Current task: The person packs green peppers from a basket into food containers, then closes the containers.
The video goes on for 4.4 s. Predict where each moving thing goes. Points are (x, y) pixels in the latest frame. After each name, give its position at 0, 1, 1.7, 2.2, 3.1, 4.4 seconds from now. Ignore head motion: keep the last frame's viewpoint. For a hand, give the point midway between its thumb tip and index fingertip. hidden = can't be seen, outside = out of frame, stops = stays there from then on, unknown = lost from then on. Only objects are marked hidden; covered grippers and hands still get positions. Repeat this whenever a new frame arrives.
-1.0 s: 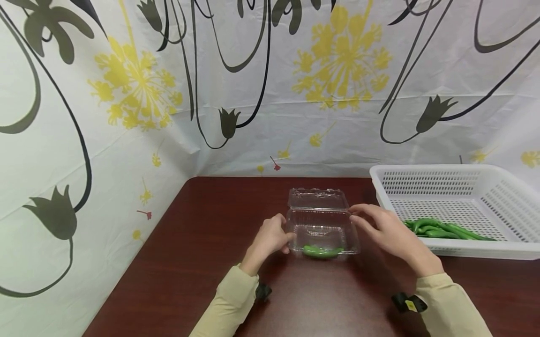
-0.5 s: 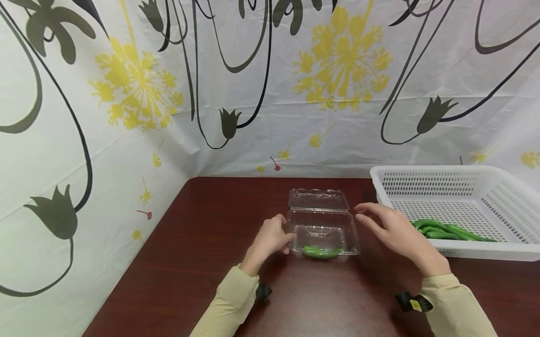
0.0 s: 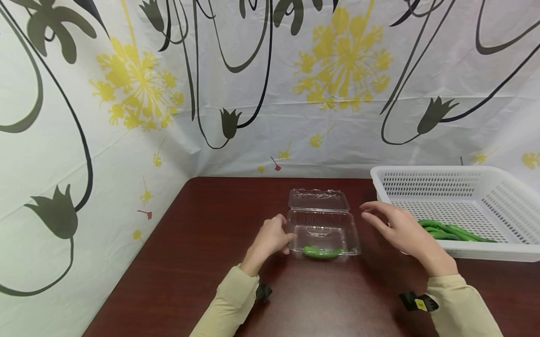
right hand: (367, 213) (378, 209) (389, 205) (392, 205) (398, 206) (410, 209)

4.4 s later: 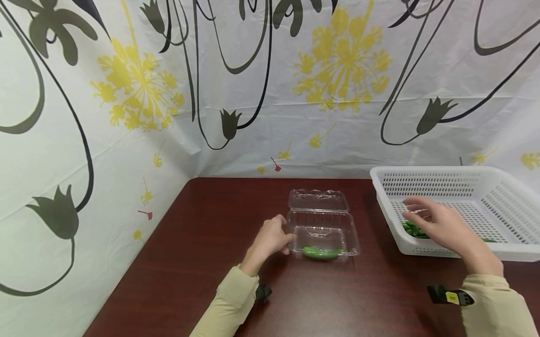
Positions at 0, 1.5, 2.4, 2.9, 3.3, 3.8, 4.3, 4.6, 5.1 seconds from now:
right hand: (409, 209) (413, 217) (413, 221) (413, 222) stops

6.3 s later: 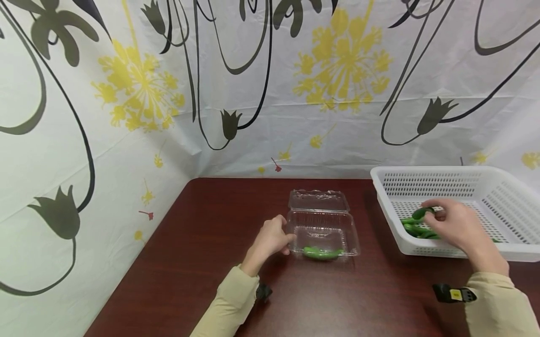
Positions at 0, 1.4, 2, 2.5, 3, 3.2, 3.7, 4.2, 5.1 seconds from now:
green pepper: (426, 213) (428, 201) (426, 197) (423, 193) (419, 191) (418, 191) (414, 189) (407, 190) (389, 191)
right hand: (430, 211) (441, 200) (443, 197) (441, 193) (437, 193) (435, 193) (430, 192) (422, 192) (406, 196)

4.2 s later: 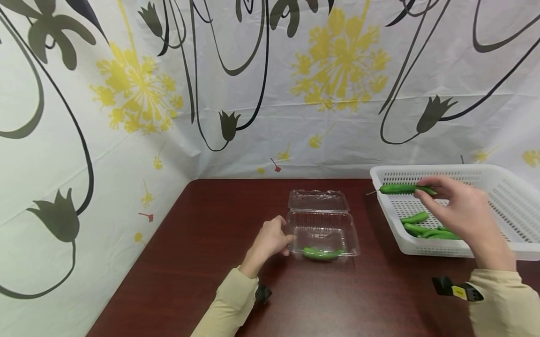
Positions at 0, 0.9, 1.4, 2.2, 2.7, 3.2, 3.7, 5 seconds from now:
green pepper: (406, 189) (387, 191) (380, 196) (364, 202) (358, 208) (354, 211) (347, 214) (334, 228)
right hand: (421, 191) (405, 195) (397, 200) (380, 206) (373, 210) (369, 211) (362, 215) (348, 226)

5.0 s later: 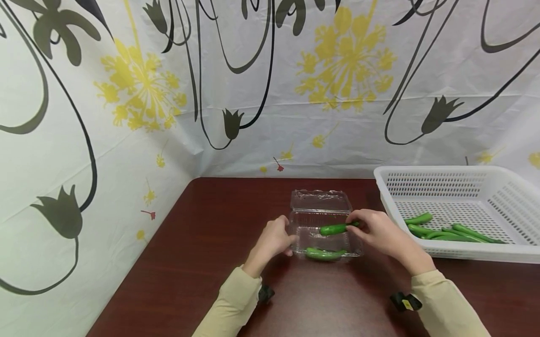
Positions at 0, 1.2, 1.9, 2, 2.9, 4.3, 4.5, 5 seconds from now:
green pepper: (337, 228) (332, 238) (328, 242) (328, 242) (325, 245) stops
right hand: (352, 227) (345, 235) (341, 239) (341, 240) (338, 243) (338, 244) (338, 243) (340, 236)

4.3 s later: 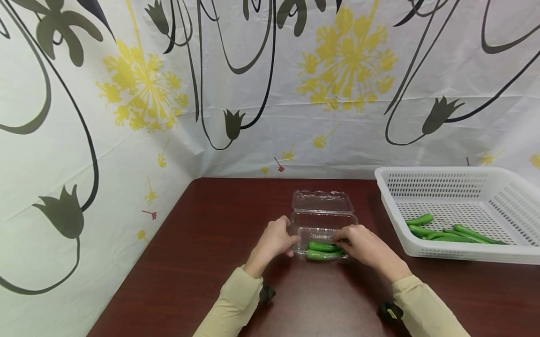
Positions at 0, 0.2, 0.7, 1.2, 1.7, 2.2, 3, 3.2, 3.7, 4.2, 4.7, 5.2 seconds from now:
right hand: (339, 245) (339, 244) (341, 236) (348, 230) (353, 223) (360, 218) (375, 211) (379, 209) (389, 207) (395, 206) (401, 207) (405, 210)

